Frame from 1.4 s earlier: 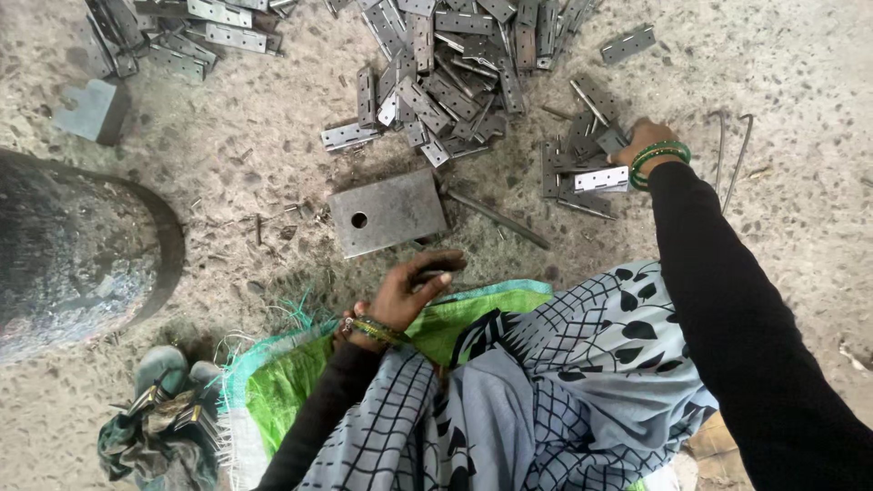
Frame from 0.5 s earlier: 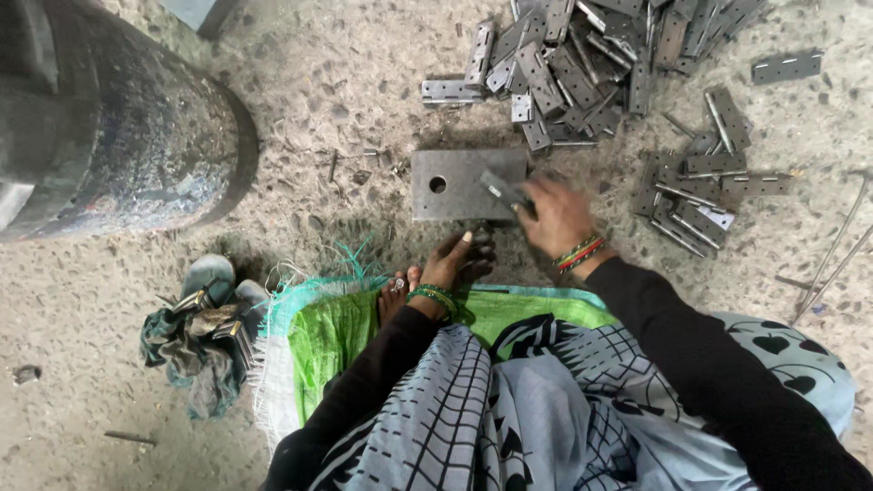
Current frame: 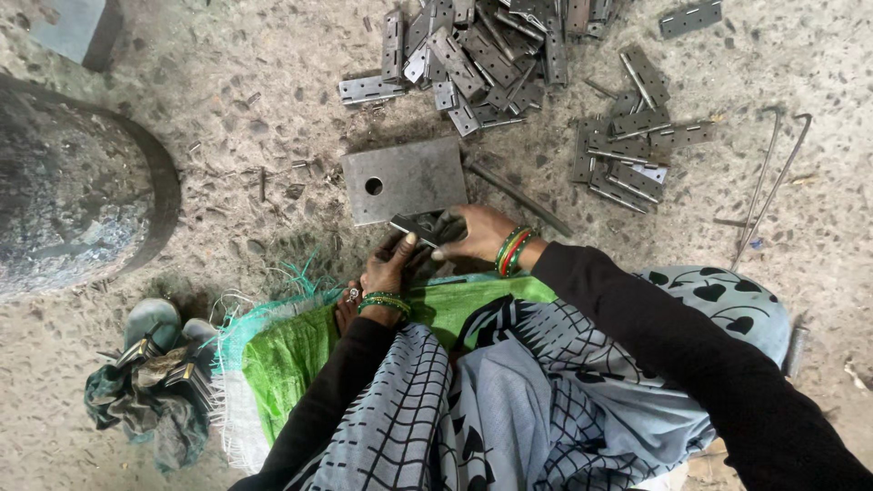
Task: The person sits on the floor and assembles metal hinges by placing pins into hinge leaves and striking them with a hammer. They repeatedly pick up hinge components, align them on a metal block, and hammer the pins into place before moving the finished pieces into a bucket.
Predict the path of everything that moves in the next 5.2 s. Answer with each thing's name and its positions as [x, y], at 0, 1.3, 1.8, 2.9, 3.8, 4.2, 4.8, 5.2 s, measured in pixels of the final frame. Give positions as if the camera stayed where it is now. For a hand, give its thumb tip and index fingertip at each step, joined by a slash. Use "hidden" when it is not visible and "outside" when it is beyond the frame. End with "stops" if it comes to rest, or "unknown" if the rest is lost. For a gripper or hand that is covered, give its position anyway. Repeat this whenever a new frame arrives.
stack of nested metal hinges: hidden [403, 257] [406, 259] [386, 253] [391, 247] stops
metal hinge: [642, 79] [577, 21] [436, 184] [411, 224] hidden hidden hidden hidden
metal hinge: [640, 124] [640, 124] [640, 124] [640, 124] [597, 95] [426, 169] [405, 240] hidden
left hand: [408, 238]/[410, 227] [391, 238]/[401, 239] [390, 235]/[402, 240] [383, 230]/[392, 226] [389, 236]/[398, 234] [390, 233]/[400, 238] [384, 232]/[399, 233] [375, 227]/[389, 221]
right hand: [436, 255]/[438, 224] [554, 60]/[570, 19] [456, 195]/[443, 165] [422, 225]/[430, 218] [609, 90]/[613, 79] [449, 173]/[421, 152] [434, 209]/[449, 164] [611, 163]/[628, 135]

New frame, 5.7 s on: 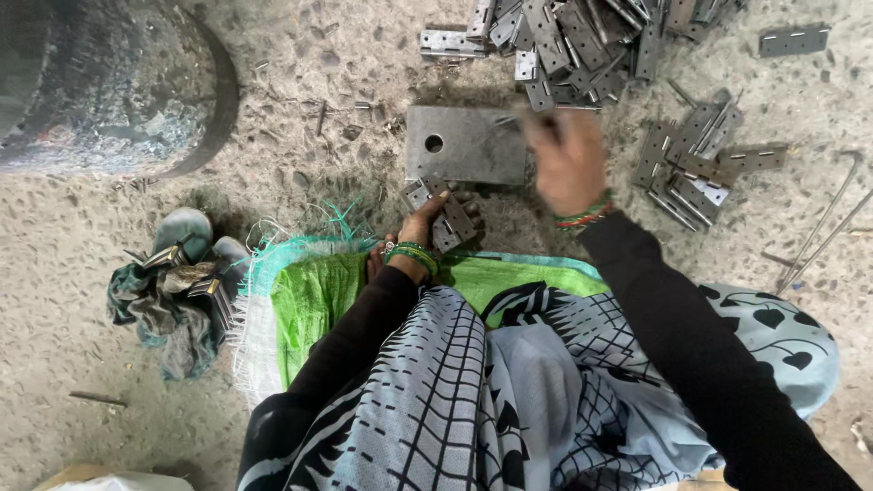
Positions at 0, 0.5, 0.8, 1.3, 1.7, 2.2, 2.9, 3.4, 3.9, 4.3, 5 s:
metal hinge: [535, 125] [501, 147] [469, 189] [466, 195] hidden hidden hidden hidden hidden hidden hidden
metal hinge: hidden hidden hidden hidden hidden hidden hidden [676, 142] [502, 142] [495, 144] [459, 191]
right hand: [541, 139]/[534, 111] [512, 160]/[519, 151] [472, 203]/[479, 196] [485, 180]/[496, 200] [477, 230]/[478, 208] [701, 185]/[734, 163] [638, 170]/[655, 155] [659, 165]/[694, 128] [517, 156]/[494, 121] [506, 168]/[515, 143] [469, 207]/[478, 193]

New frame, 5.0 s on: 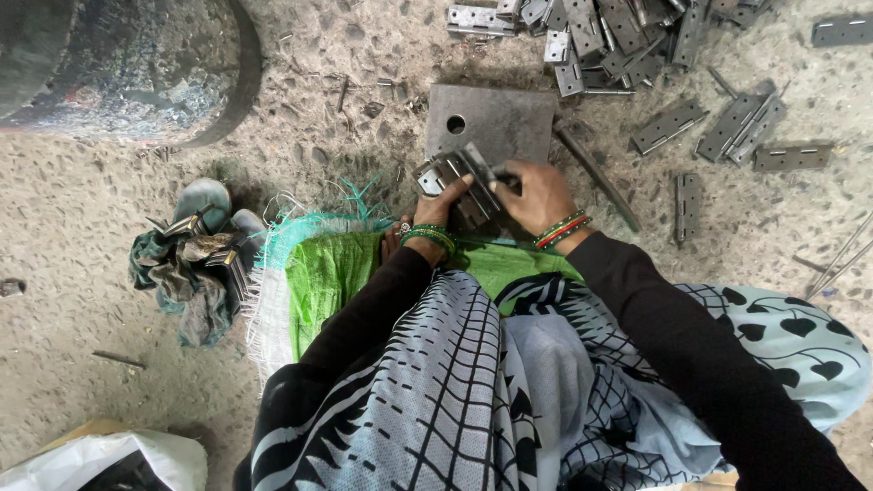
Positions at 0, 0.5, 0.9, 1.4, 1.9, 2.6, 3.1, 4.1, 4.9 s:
metal hinge: [686, 207] [686, 207] [686, 207] [677, 209] [712, 23] [536, 148] [477, 219] hidden hidden
metal hinge: [668, 125] [668, 125] [668, 125] [668, 125] [668, 125] [668, 125] [668, 125] [533, 122] [596, 41]
right hand: [490, 188]/[501, 175] [502, 172]/[499, 165] [496, 198]/[496, 180] [668, 193]/[706, 191] [675, 79]/[736, 22] [546, 161]/[579, 137] [478, 222]/[483, 202] [563, 133]/[560, 87] [595, 106]/[587, 71]

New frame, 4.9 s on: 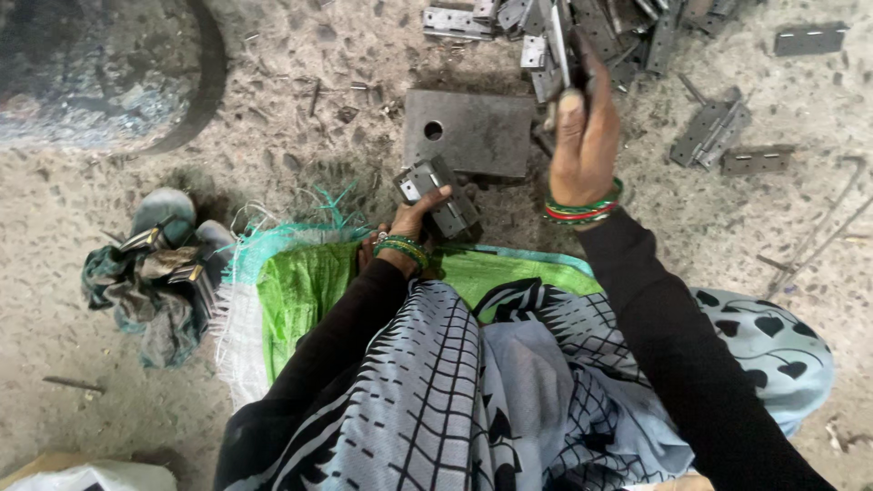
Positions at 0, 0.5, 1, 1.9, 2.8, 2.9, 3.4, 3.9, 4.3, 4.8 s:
steel hammer: [568, 181] [568, 181] [568, 181] [568, 181] [568, 181] [568, 181] [568, 181] [568, 181] [558, 171] [548, 161]
stack of nested metal hinges: [438, 196] [431, 202] [422, 193] [429, 188] [425, 191] [426, 187] [428, 189] [423, 181] [465, 137] [455, 130]
metal hinge: [563, 55] [497, 107] [439, 183] hidden hidden hidden hidden hidden hidden hidden
rusty metal hinge: [757, 160] [757, 160] [757, 160] [757, 160] [640, 41] [633, 39] [502, 130] hidden hidden hidden
left hand: [440, 191]/[441, 186] [434, 193]/[432, 188] [435, 191]/[429, 182] [430, 186]/[425, 180] [430, 185]/[430, 179] [431, 183]/[433, 179] [431, 182]/[434, 181] [442, 192]/[442, 182] [487, 166]/[467, 109] [479, 160]/[465, 111]
right hand: [565, 120]/[556, 84] [506, 123]/[507, 126] [456, 202]/[469, 187] [535, 178]/[531, 164] [662, 72]/[633, 78] [635, 109]/[616, 80] [517, 151]/[520, 154] [434, 257]/[442, 193] [486, 182]/[490, 128] [565, 184]/[580, 170]

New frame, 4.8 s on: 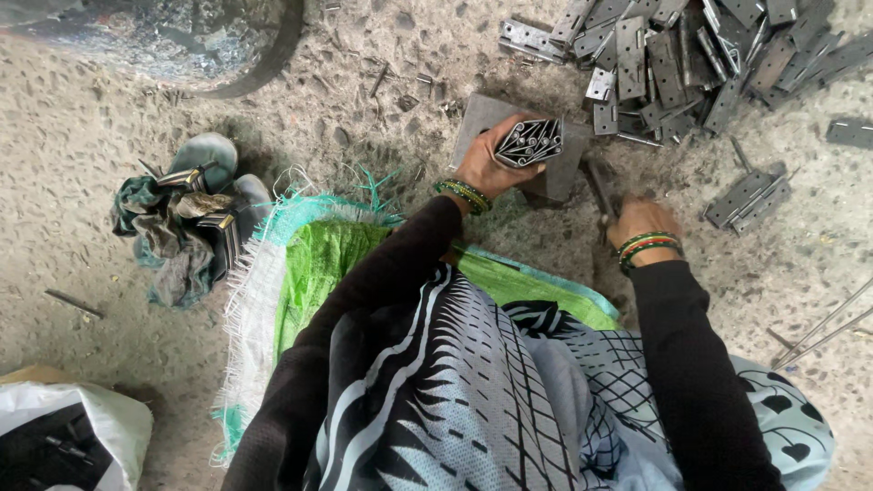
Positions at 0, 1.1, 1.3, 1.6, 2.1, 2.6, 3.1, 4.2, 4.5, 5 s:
steel hammer: [600, 194] [524, 160] [679, 121] [535, 140] [525, 151] [558, 132] [647, 156] [682, 222] stops
stack of nested metal hinges: [528, 142] [526, 148] [527, 149] [522, 146] [522, 147] [520, 146] [431, 124] hidden hidden hidden
metal hinge: [753, 200] [753, 200] [753, 200] [753, 200] [753, 200] [753, 200] [753, 200] [753, 200] [767, 213] [832, 110]
left hand: [543, 176]/[542, 126] [534, 178]/[534, 135] [537, 179]/[537, 134] [535, 178]/[533, 132] [532, 181]/[535, 134] [533, 175]/[536, 134] [427, 109]/[433, 98] [443, 219]/[435, 212] [515, 202]/[519, 183] [520, 227]/[525, 227]
right hand: [611, 220]/[628, 210] [556, 200]/[551, 156] [622, 195]/[645, 150] [561, 189]/[556, 149] [552, 201]/[550, 160] [565, 186]/[571, 144] [674, 180]/[690, 168] [787, 216]/[799, 224] [738, 210]/[770, 230] [744, 147]/[781, 126]

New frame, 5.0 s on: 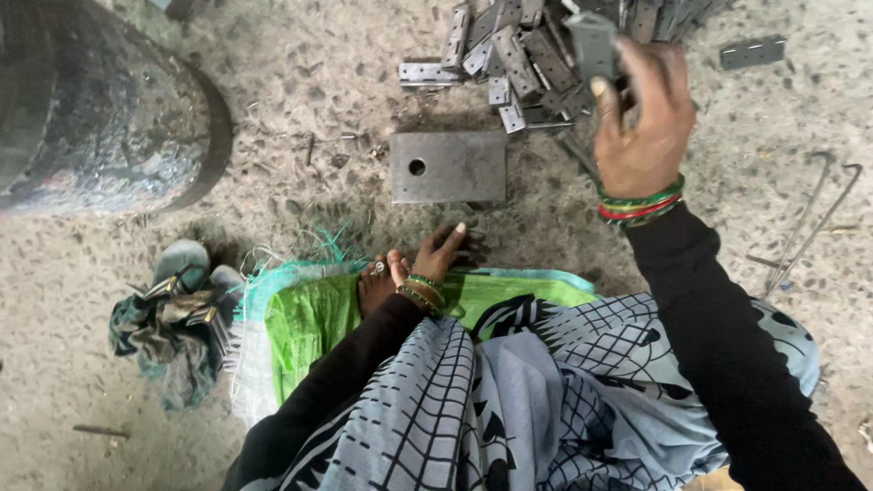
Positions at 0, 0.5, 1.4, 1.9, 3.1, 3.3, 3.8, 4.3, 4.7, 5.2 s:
metal hinge: [595, 52] [464, 167] [448, 214] [441, 226] [425, 231] [419, 230] [409, 224] [406, 229] [430, 230] [443, 226]
metal hinge: hidden [653, 143] [653, 143] [653, 143] [486, 131] [471, 168] [425, 209] [449, 217] hidden hidden
dark metal hinge: [753, 53] [753, 53] [753, 53] [753, 53] [753, 53] [753, 53] [753, 53] [753, 53] [753, 53] [771, 61]
left hand: [460, 230]/[469, 228] [430, 216]/[451, 218] [430, 226]/[430, 222] [429, 226]/[441, 226] [433, 221]/[431, 229] [432, 221]/[435, 227] [433, 222]/[426, 223] [434, 229]/[426, 229] [433, 224]/[425, 220] [449, 226]/[437, 226]
right hand: [599, 97]/[614, 70] [486, 191]/[489, 159] [472, 225]/[474, 220] [477, 217]/[499, 222] [488, 167]/[498, 165] [474, 186]/[485, 193] [464, 227]/[454, 206] [468, 208]/[464, 196] [503, 193]/[500, 180] [769, 101]/[787, 50]

